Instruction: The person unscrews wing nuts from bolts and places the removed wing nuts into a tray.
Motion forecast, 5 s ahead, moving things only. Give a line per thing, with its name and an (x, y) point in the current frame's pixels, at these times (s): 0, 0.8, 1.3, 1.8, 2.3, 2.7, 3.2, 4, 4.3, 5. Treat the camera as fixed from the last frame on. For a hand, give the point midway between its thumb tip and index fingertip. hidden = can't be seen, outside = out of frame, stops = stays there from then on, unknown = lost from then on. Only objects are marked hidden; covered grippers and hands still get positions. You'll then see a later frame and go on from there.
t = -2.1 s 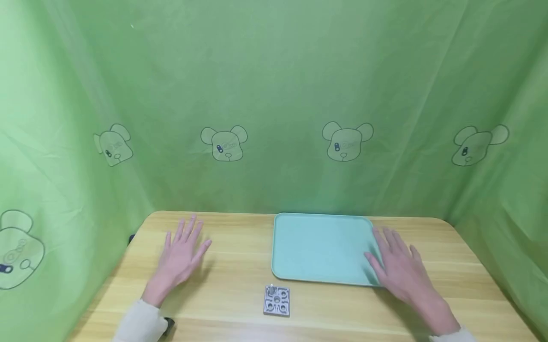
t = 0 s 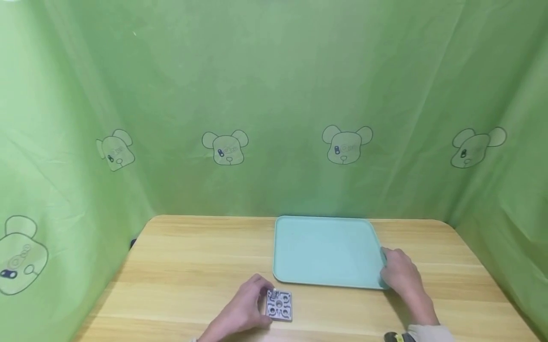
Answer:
light teal plastic tray: (330, 252) (312, 251) (303, 251) (296, 250) (290, 250) stops
square metal plate with bolt: (279, 305) (276, 301) (276, 290) (277, 287) (283, 290) (286, 282) (287, 280) (289, 284) stops
silver wing nut: (273, 295) (279, 290) (281, 283) (282, 281) (288, 284) (290, 276) (293, 274) (295, 277) stops
left hand: (285, 305) (290, 297) (292, 290) (293, 285) (297, 290) (300, 283) (302, 281) (302, 284) stops
right hand: (399, 257) (381, 259) (372, 259) (364, 256) (359, 258) (358, 258) (325, 255) (307, 271) stops

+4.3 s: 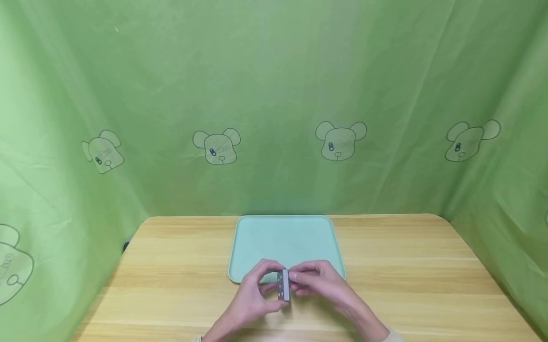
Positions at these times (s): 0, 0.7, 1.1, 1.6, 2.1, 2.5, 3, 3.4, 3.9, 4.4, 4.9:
silver wing nut: (290, 278) (291, 278) (289, 273) (287, 274) (285, 273) (284, 269) (289, 276) (290, 279) (287, 273) stops
left hand: (299, 285) (299, 285) (297, 282) (296, 278) (294, 279) (291, 277) (293, 282) (295, 284) (296, 283) (293, 279) (291, 278)

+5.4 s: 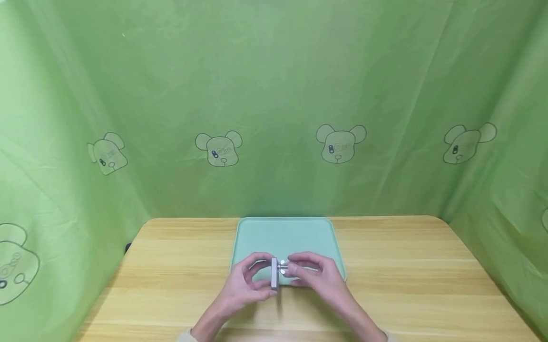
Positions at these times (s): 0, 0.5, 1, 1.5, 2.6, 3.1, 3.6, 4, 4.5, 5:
left hand: (288, 274) (293, 281) (295, 282) (294, 280) (287, 276) (291, 279) stops
right hand: (302, 261) (299, 270) (299, 272) (297, 273) (296, 269) (298, 267) (298, 272) (296, 272) stops

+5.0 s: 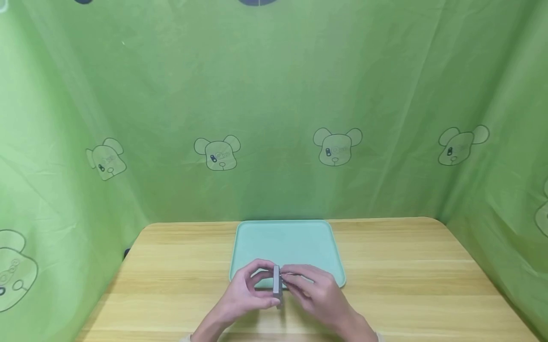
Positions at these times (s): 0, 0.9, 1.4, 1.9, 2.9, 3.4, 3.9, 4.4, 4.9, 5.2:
right hand: (296, 278) (300, 273) (299, 276) (296, 276) (294, 279) (302, 266) (300, 275) (299, 275) (295, 277) (295, 279)

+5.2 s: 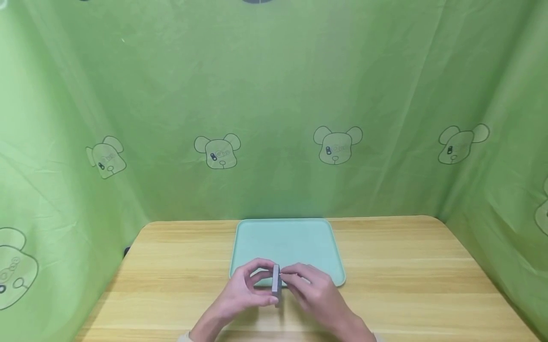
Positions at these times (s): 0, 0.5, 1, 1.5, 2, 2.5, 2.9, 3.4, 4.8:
right hand: (295, 277) (294, 276) (301, 264) (298, 273) (298, 275) (295, 276) (296, 278) (294, 275) (297, 273)

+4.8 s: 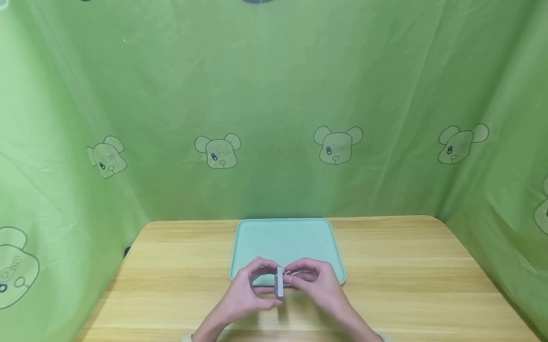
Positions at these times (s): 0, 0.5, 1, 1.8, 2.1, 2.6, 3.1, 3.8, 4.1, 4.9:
square metal plate with bolt: (279, 283) (277, 280) (275, 280) (275, 278) (278, 282) (279, 282) (278, 276) (279, 266) (278, 261) (280, 253)
silver wing nut: (288, 275) (284, 274) (283, 275) (284, 270) (286, 275) (288, 275) (285, 269) (287, 257) (286, 252) (291, 245)
left hand: (293, 284) (291, 281) (289, 281) (288, 279) (291, 282) (293, 283) (291, 276) (294, 266) (293, 262) (294, 254)
right hand: (298, 272) (295, 275) (296, 279) (296, 266) (299, 266) (299, 271) (296, 268) (302, 261) (301, 257) (309, 235)

